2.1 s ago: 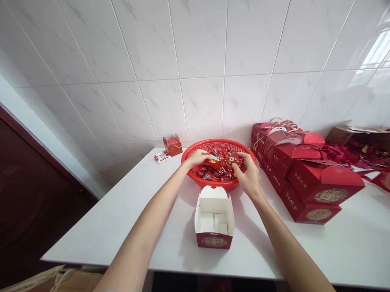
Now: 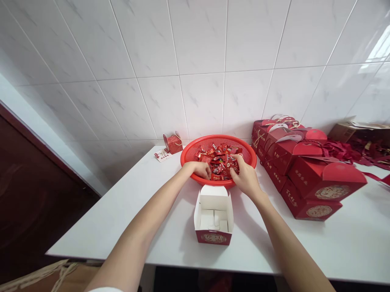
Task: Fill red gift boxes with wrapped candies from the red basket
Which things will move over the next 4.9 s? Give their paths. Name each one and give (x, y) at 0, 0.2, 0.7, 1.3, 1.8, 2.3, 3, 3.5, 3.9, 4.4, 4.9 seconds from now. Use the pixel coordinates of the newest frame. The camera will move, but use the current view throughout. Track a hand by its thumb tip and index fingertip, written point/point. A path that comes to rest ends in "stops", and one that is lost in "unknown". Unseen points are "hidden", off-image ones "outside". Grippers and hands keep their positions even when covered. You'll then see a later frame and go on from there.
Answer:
left hand: (207, 182)/(208, 182) (207, 182)/(208, 183) (207, 183)/(216, 183) (209, 184)/(212, 186) (208, 181)/(214, 178) (213, 174)/(216, 171) (212, 176)/(217, 172) (209, 177)/(215, 174) (211, 177)/(216, 175) stops
right hand: (233, 168)/(230, 158) (233, 168)/(229, 159) (232, 169)/(229, 161) (232, 170)/(228, 161) (232, 170)/(229, 162) (232, 170)/(229, 161) (233, 170)/(229, 163) (235, 170)/(227, 159) (235, 172)/(230, 172) (233, 173)/(228, 177) (233, 168)/(225, 167)

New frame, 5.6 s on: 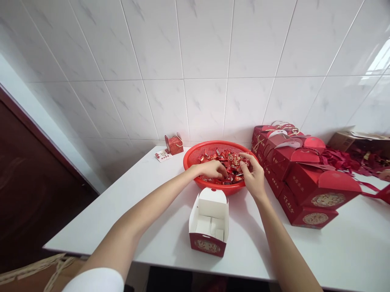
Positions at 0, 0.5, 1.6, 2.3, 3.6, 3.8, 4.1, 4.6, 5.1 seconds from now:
left hand: (217, 177)/(226, 178) (221, 176)/(222, 175) (231, 174)/(231, 175) (217, 156)/(213, 157) (242, 166)/(239, 165) (241, 160)/(237, 161) (240, 159)/(236, 160) (239, 172)/(241, 166) (236, 181)/(235, 178)
right hand: (242, 161)/(238, 156) (242, 162)/(238, 156) (246, 161)/(242, 156) (245, 162)/(242, 155) (247, 160)/(249, 154) (254, 158)/(255, 153) (247, 158)/(250, 154) (247, 157)/(248, 156) (241, 158)/(245, 163)

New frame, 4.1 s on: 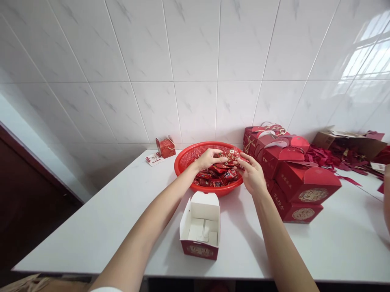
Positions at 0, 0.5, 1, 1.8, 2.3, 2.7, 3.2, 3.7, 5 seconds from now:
bunch of red patterned candy packets: (233, 158) (233, 163) (233, 162) (237, 163) (237, 164) (236, 163) (229, 165) (233, 163) (210, 183)
small dark red wrapped candies: hidden hidden hidden (217, 164) (217, 160) (207, 160) (205, 165) (205, 167) (203, 241)
left hand: (231, 160)/(227, 161) (229, 172)/(231, 166) (227, 182)/(227, 179) (221, 172)/(224, 169) (224, 167)/(224, 161) (215, 162)/(214, 157) (211, 172)/(210, 163) (212, 172)/(212, 165) (195, 207)/(202, 197)
right hand: (237, 158)/(240, 154) (237, 158)/(238, 157) (232, 159)/(235, 163) (238, 159)/(243, 165) (238, 159)/(241, 164) (238, 160)/(239, 165) (227, 164)/(226, 165) (232, 159)/(234, 162) (208, 179)/(209, 181)

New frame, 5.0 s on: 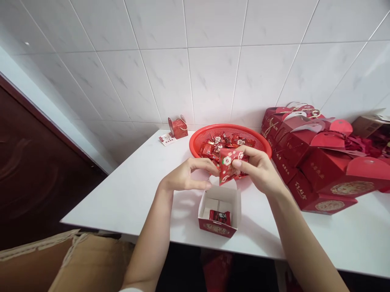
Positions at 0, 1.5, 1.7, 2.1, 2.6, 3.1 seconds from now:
red gift box with round gold emblem: (219, 212) (218, 212) (218, 213) (216, 209) (215, 214) (235, 219)
bunch of red patterned candy packets: (230, 164) (220, 212) (220, 212) (220, 212) hidden hidden
left hand: (214, 187)/(222, 178) (212, 188)/(223, 180) (212, 188)/(223, 179) (217, 191)/(216, 179) (207, 197)/(196, 179) (228, 212)/(229, 212)
right hand: (232, 160)/(231, 162) outside unknown

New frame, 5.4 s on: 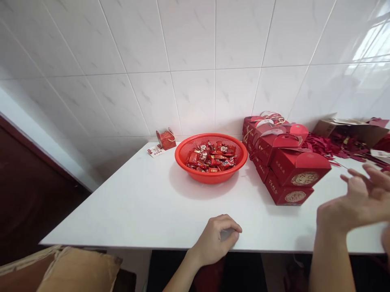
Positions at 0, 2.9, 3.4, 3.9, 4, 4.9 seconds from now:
red gift box with arched flaps and cream label: hidden hidden hidden (133, 178) (151, 173) (196, 207)
small dark red gift box: hidden hidden hidden (108, 150) (134, 150) (164, 150)
right hand: (342, 171)/(353, 165) (229, 217)/(225, 222) (229, 217)/(226, 222) (229, 221)/(227, 224) (229, 220)/(228, 225) (206, 206)/(206, 196)

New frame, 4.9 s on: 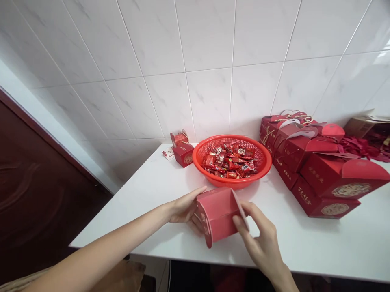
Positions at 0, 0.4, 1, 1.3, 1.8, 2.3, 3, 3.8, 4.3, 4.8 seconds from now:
red gift box with arched flaps and cream label: (219, 215) (228, 218) (228, 212) (228, 216) (227, 213) (221, 213) (215, 213) stops
yellow and red wrapped candy: hidden hidden hidden hidden hidden hidden hidden (232, 147) (246, 155) (247, 154)
left hand: (210, 185)/(216, 212) (217, 207)/(222, 189) (209, 211)/(225, 191) (220, 228)/(221, 190) (224, 229)/(222, 186) (220, 218)/(213, 177) (221, 182)/(225, 171) (235, 161)/(230, 145) (231, 181)/(237, 173) (236, 172)/(246, 171)
right hand: (237, 217)/(235, 206) (242, 204)/(234, 201) (245, 196)/(248, 215) (228, 200)/(250, 176) (252, 205)/(246, 197) (241, 201)/(230, 195) (260, 167)/(256, 173) (246, 164)/(243, 159) (245, 162)/(243, 159) (253, 161)/(249, 160)

